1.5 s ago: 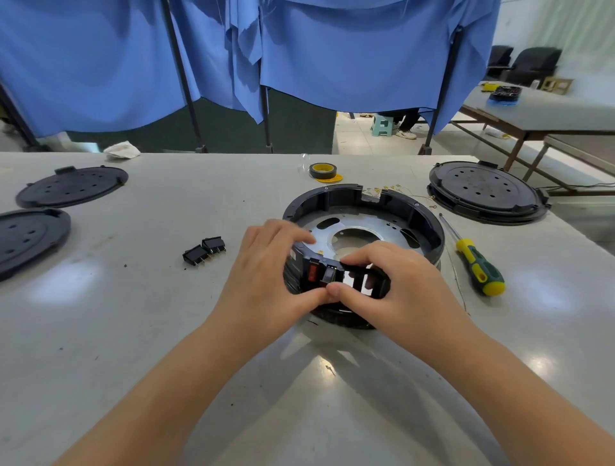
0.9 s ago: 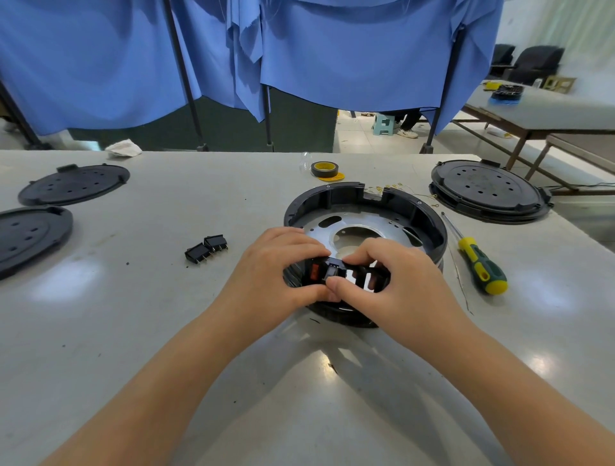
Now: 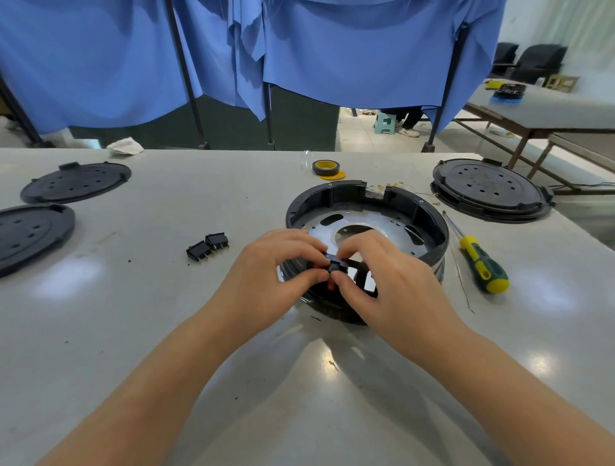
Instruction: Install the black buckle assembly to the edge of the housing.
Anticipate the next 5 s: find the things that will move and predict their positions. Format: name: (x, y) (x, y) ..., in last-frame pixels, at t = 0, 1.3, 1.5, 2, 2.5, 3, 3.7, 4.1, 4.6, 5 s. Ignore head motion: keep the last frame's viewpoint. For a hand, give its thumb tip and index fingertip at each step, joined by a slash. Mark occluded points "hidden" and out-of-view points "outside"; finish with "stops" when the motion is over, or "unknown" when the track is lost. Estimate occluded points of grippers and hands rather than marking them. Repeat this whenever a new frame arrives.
round black housing with metal plate: (367, 249) (367, 248) (365, 249) (362, 249) (360, 249) (360, 249) (355, 245) stops
black and red rocker switch: (217, 241) (217, 241) (217, 241) (217, 241) (236, 247) (269, 267) (321, 266) (330, 274) stops
left hand: (323, 270)/(331, 258) (320, 276)/(331, 249) (326, 265)/(332, 249) (296, 231)/(300, 208) (243, 252)/(235, 243) (275, 269)/(272, 264) (328, 281)/(321, 262) (342, 292)/(326, 274) (351, 283)/(330, 268) (350, 279)/(325, 239)
right hand: (333, 273)/(337, 257) (339, 283)/(339, 258) (337, 271)/(345, 267) (342, 273)/(343, 262) (349, 276)/(343, 262) (370, 280)/(345, 262) (353, 268)/(351, 260) (355, 263)/(351, 258) (355, 264)/(348, 258) (340, 267)/(348, 258)

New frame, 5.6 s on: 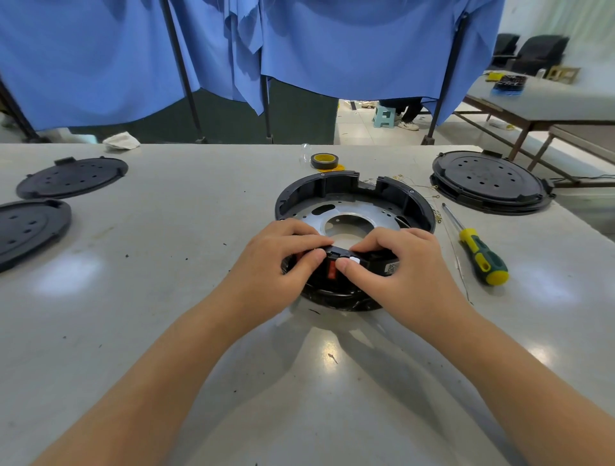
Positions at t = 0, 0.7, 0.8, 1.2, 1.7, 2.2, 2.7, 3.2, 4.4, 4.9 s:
black and red rocker switch: (236, 274) (236, 274) (236, 274) (236, 274) (236, 274) (236, 274) (247, 265) (319, 262) (339, 266) (342, 267)
left hand: (320, 250)/(334, 237) (324, 253)/(334, 237) (322, 265)/(332, 236) (321, 268)/(331, 239) (324, 251)/(333, 238) (251, 243)/(253, 236) (267, 272)/(255, 257) (314, 267)/(316, 254) (351, 283)/(334, 278) (349, 275)/(335, 247)
right hand: (342, 260)/(350, 255) (340, 258)/(349, 255) (340, 264)/(350, 254) (340, 270)/(348, 262) (340, 253)/(349, 263) (352, 258)/(346, 252) (351, 272)/(343, 252) (346, 270)/(336, 251) (346, 266)/(333, 251) (345, 262)/(343, 241)

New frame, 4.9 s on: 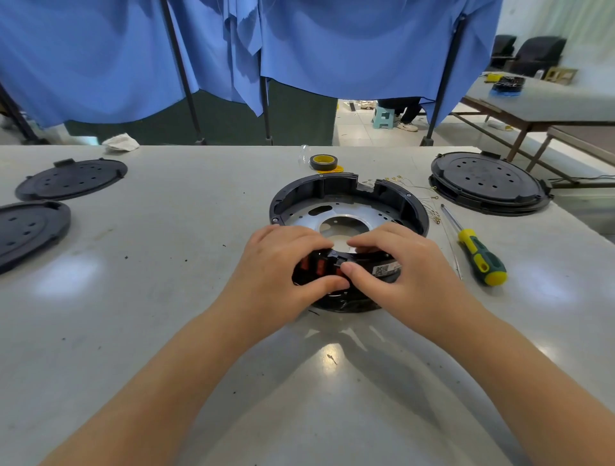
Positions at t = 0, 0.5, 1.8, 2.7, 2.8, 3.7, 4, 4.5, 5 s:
round black housing with metal plate: (348, 242) (347, 242) (348, 241) (309, 258) (311, 258) (303, 264) (290, 277) stops
small black socket piece: hidden hidden hidden (406, 200) (406, 200) (396, 197) (393, 191) (382, 204) (378, 227)
left hand: (348, 276)/(335, 248) (332, 254)/(337, 243) (335, 259)/(334, 246) (325, 249)/(326, 254) (322, 247)/(325, 250) (350, 272)/(337, 224) (332, 292)/(333, 238) (381, 219)/(376, 201) (384, 218)/(375, 222)
right hand: (345, 264)/(343, 242) (346, 259)/(349, 258) (345, 266)/(351, 253) (300, 304)/(315, 288) (319, 281)/(327, 274) (397, 198)/(397, 195) (399, 196)/(397, 188) (378, 221)/(380, 200) (377, 225)/(378, 209)

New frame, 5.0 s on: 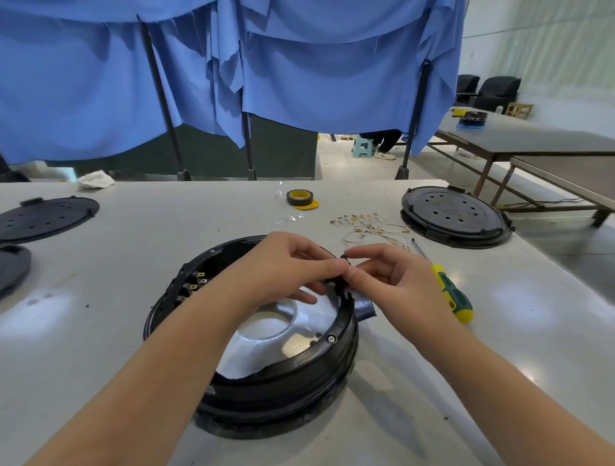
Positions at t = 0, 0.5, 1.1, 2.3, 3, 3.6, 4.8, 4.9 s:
round black housing with metal plate: (255, 332) (255, 332) (255, 332) (256, 332) (258, 331) (282, 324) (300, 319) (301, 320)
small black socket piece: (342, 273) (340, 276) (339, 281) (339, 292) (338, 291) (361, 285) (372, 280) (372, 280)
white wire harness with brass terminals: (373, 232) (373, 232) (373, 232) (373, 232) (373, 232) (373, 232) (350, 221) (349, 224)
left hand: (349, 264)/(342, 266) (337, 267)/(341, 272) (337, 270)/(337, 280) (336, 286)/(342, 289) (337, 285)/(342, 292) (359, 278)/(364, 287) (256, 241)/(267, 228) (254, 242)/(266, 229)
right hand: (343, 270)/(343, 253) (346, 270)/(345, 260) (344, 271)/(344, 268) (339, 280)/(336, 290) (339, 280)/(335, 289) (363, 274)/(361, 281) (349, 222)/(362, 228) (351, 224)/(362, 233)

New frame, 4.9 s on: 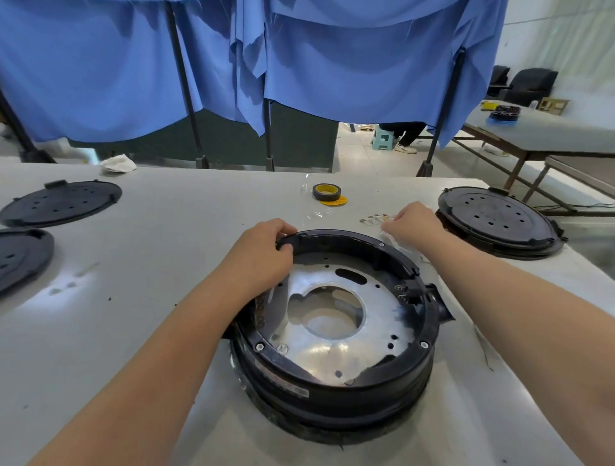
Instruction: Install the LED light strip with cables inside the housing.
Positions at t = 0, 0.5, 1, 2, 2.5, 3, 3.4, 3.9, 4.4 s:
round black housing with metal plate: (333, 331) (336, 331) (330, 327) (351, 358) stops
white wire harness with brass terminals: (387, 227) (390, 231) (415, 210) (336, 256) (285, 257) (309, 283) (308, 290) (325, 312) (328, 327)
left hand: (285, 241)/(297, 228) (294, 244)/(300, 229) (293, 243)/(301, 227) (340, 207)/(345, 220) (286, 216)/(313, 205) (306, 239)/(334, 230) (310, 260)/(337, 257) (329, 277)/(352, 277) (331, 279)/(338, 279)
right hand: (384, 225)/(396, 236) (390, 224)/(400, 221) (417, 192)/(422, 194) (335, 264)/(349, 277) (359, 207)/(365, 229) (365, 209)/(369, 229) (347, 240)/(352, 241) (332, 256)/(327, 253) (331, 261)/(335, 264)

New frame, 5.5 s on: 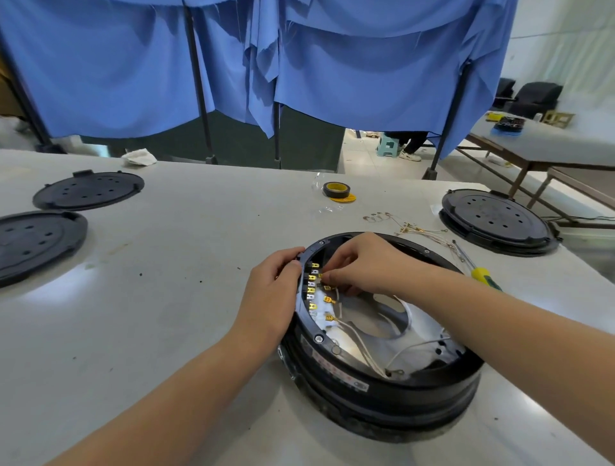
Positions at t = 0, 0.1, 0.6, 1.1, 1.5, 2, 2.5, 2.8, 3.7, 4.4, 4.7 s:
left hand: (295, 260)/(309, 247) (303, 259)/(316, 247) (306, 259)/(306, 263) (307, 256)/(305, 266) (310, 257)/(307, 273) (311, 258)/(308, 274) (312, 257)/(308, 274) (315, 262)/(305, 274) (315, 261)/(297, 292) stops
right hand: (318, 277)/(321, 279) (324, 279)/(327, 281) (327, 282)/(332, 282) (328, 282)/(331, 284) (325, 281)/(329, 284) (319, 280)/(322, 284) (333, 277)/(342, 282) (332, 295)/(340, 287) (325, 296)/(343, 281) (323, 299)/(343, 294) (326, 314)/(341, 288)

